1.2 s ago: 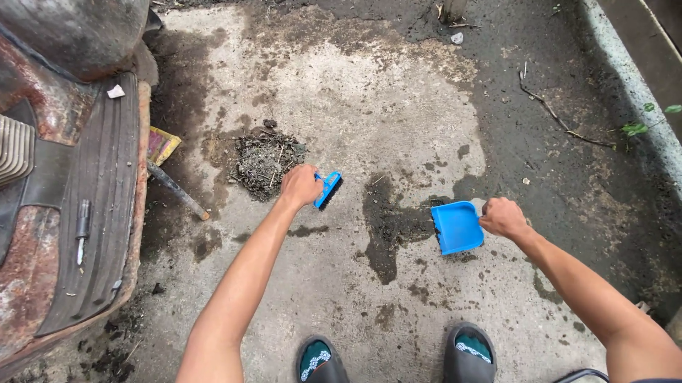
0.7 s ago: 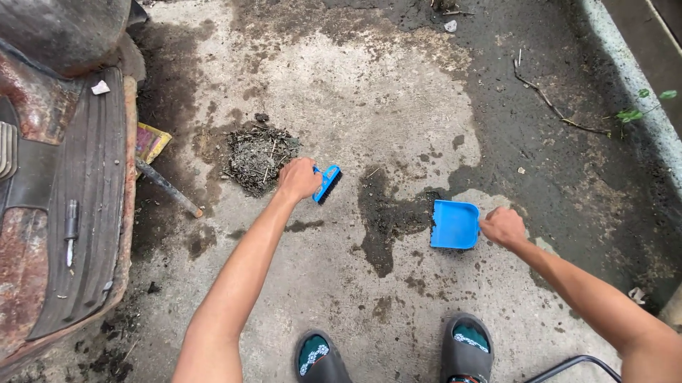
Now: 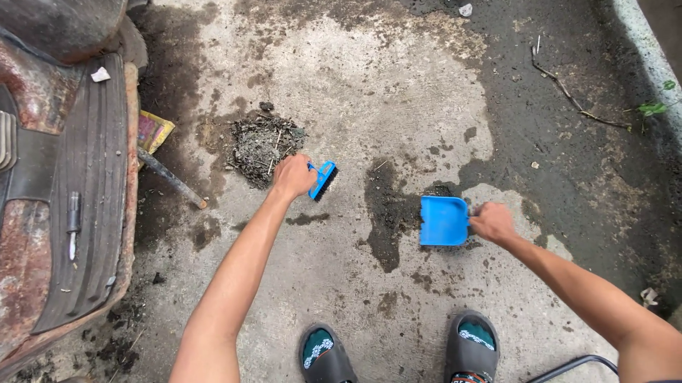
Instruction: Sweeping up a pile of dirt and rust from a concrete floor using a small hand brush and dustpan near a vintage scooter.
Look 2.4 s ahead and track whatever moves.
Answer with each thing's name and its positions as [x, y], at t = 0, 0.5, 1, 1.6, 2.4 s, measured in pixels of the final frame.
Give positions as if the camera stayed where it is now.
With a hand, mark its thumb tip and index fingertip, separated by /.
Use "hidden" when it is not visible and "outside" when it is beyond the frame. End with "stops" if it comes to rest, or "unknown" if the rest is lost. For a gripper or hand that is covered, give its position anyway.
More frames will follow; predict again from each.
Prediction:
blue plastic dustpan: [444, 221] [425, 219] [414, 214] [401, 217] [416, 204]
right hand: [472, 225]/[470, 225] [453, 217]/[457, 219] [441, 211]/[445, 217] [421, 214]/[429, 217] [437, 198]/[445, 199]

